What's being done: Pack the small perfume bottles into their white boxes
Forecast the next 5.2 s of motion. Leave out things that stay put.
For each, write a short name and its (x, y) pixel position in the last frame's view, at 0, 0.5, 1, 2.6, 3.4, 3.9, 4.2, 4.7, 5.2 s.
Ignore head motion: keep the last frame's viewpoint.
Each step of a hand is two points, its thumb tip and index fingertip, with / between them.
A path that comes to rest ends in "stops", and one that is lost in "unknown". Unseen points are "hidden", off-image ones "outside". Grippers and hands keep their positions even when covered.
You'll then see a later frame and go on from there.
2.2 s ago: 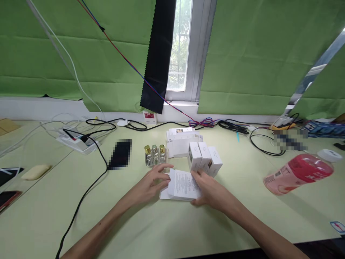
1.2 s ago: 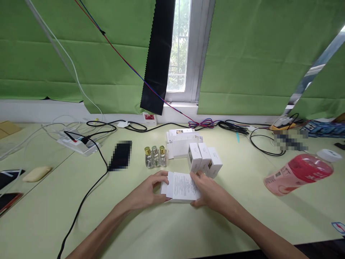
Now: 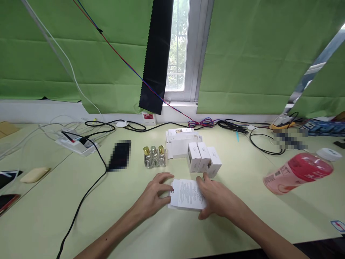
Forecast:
white perfume carton with flower picture: (188, 195) (187, 195) (187, 195) (223, 199) (209, 212) (202, 191) (195, 186) (176, 162) (173, 157)
round glass perfume bottle with silver cap: hidden (162, 192) (150, 187) (147, 174) stops
plain white cardboard insert: hidden hidden hidden (178, 181) (183, 177) (178, 174) (176, 179) (172, 192) (172, 192)
left hand: (175, 196)/(177, 194) (151, 194)/(152, 190) (145, 181)/(143, 180) (165, 185)/(161, 192) (180, 188)/(183, 175) (181, 193)/(182, 174) (188, 193)/(187, 174) (173, 166)/(169, 157) (167, 157)/(169, 155)
right hand: (204, 222)/(199, 189) (205, 222)/(199, 189) (204, 221)/(199, 190) (238, 217)/(242, 202) (236, 235)/(213, 215) (216, 211)/(213, 206) (213, 193)/(209, 203) (196, 179)/(190, 169) (201, 175)/(192, 157)

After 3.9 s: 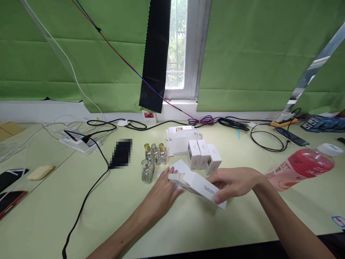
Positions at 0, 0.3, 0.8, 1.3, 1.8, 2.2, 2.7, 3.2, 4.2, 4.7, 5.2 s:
white perfume carton with flower picture: (201, 187) (194, 182) (174, 158) (171, 153) (179, 169) (178, 175) (171, 180) (177, 184) (169, 176) (184, 122) (194, 130)
plain white cardboard insert: (178, 170) (176, 175) (171, 188) (171, 188) (171, 188) (171, 188) (171, 188) (166, 169) (150, 203) (178, 140) (178, 141)
left hand: (181, 189)/(181, 171) (187, 189)/(186, 171) (172, 163)/(168, 154) (166, 154)/(168, 152) (176, 156)/(170, 152) (177, 165)/(170, 161) (172, 173)/(169, 161) (174, 179)/(173, 165) (167, 172)/(161, 163) (179, 128)/(173, 125) (186, 135)/(185, 128)
right hand: (214, 206)/(212, 202) (211, 189)/(208, 199) (194, 175)/(188, 165) (199, 171)/(191, 154) (193, 173)/(191, 165) (189, 177)/(194, 173) (195, 173)/(202, 180) (195, 175)/(203, 183) (205, 158)/(209, 167) (216, 147)/(218, 154) (215, 147)/(216, 152)

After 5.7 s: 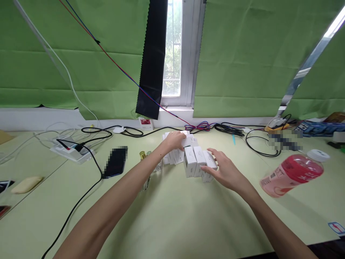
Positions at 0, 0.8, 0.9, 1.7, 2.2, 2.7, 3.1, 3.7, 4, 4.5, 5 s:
white perfume carton with flower picture: (188, 141) hidden hidden (181, 155) stops
white perfume carton with flower picture: (190, 162) (190, 162) (190, 162) (191, 171) (185, 194) (181, 194) (185, 195) stops
left hand: (183, 150)/(184, 143) (188, 145)/(192, 143) (193, 150)/(191, 147) (199, 173)/(193, 157) (182, 200)/(181, 173) (175, 185)/(171, 178) (173, 198)/(177, 196) (179, 195)/(174, 207) (176, 195)/(177, 199) (178, 201)/(179, 201) (177, 202)/(179, 197)
right hand: (203, 165)/(206, 151) (210, 170)/(205, 153) (211, 170)/(206, 153) (202, 166)/(198, 149) (199, 165)/(197, 152) (187, 213)/(178, 180) (193, 212)/(182, 182) (196, 212)/(182, 185) (195, 212)/(182, 186) stops

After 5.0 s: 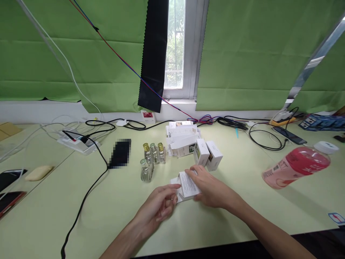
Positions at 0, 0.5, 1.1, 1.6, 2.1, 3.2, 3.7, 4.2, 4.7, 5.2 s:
white perfume carton with flower picture: (188, 185) (188, 185) (188, 186) (188, 185) (189, 184) (189, 184) (188, 184) (191, 187) (196, 193) (204, 189)
left hand: (179, 191)/(181, 187) (178, 191)/(182, 188) (182, 184)/(182, 191) (184, 189)/(183, 192) (186, 198)/(182, 188) (176, 189)/(182, 188) (174, 185)/(173, 192) (185, 188)/(184, 189) (193, 198)/(181, 192) (174, 185)/(177, 188)
right hand: (197, 200)/(186, 178) (197, 199)/(186, 178) (197, 199)/(185, 178) (198, 199)/(186, 178) (197, 198)/(185, 176) (197, 198)/(186, 176) (197, 198)/(185, 176) (198, 202)/(186, 179) (196, 198)/(187, 188) (199, 180)/(211, 190)

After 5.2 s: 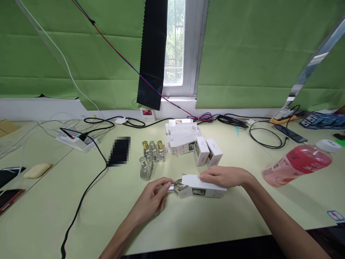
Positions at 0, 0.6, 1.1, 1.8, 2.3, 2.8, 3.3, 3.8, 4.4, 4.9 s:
white perfume carton with flower picture: (204, 187) (205, 189) (206, 189) (202, 182) (211, 181) (225, 183) (220, 170) (212, 149) (207, 145) (206, 144)
round glass perfume bottle with silver cap: (178, 187) (177, 189) (162, 175) (158, 167) stops
plain white cardboard insert: hidden hidden hidden hidden (187, 182) (180, 175) (182, 183) (193, 200) (188, 176) (185, 171)
left hand: (173, 182)/(176, 186) (178, 192)/(178, 188) (167, 176)/(157, 183) (173, 171)/(175, 175) (190, 183)/(186, 177) (161, 169)/(160, 174) (165, 187)/(165, 173) (192, 210)/(194, 187) (192, 188)/(186, 165) (191, 181)/(183, 162)
right hand: (198, 178)/(210, 188) (198, 175)/(207, 188) (199, 174)/(207, 189) (203, 168)/(203, 182) (210, 176)/(194, 177) (222, 165)/(220, 175) (222, 145)/(214, 165) (227, 153)/(203, 146) (206, 149)/(200, 142) (206, 148)/(201, 142)

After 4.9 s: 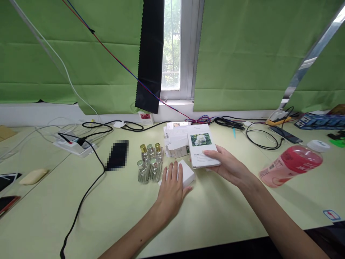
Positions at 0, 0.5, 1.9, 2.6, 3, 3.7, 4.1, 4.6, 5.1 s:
white perfume carton with flower picture: (203, 147) (203, 147) (194, 149) (195, 148) (193, 150) (194, 157) (194, 166) (192, 174) (190, 189)
plain white cardboard insert: (183, 174) (188, 182) (187, 190) (190, 189) (190, 189) (190, 189) (190, 189) hidden hidden
left hand: (190, 184)/(182, 165) (186, 182)/(189, 173) (183, 176)/(188, 178) (190, 176)/(186, 174) (196, 170)/(191, 176) (196, 192)/(194, 183) (194, 183)/(192, 171) (195, 194)/(191, 177) (188, 189)/(187, 186)
right hand: (202, 150)/(198, 144) (202, 150)/(198, 144) (197, 152)/(189, 149) (194, 155)/(191, 146) (191, 161)/(189, 151) (198, 153)/(191, 149) (193, 159)/(193, 151) (190, 162)/(189, 157) (186, 180)/(183, 171)

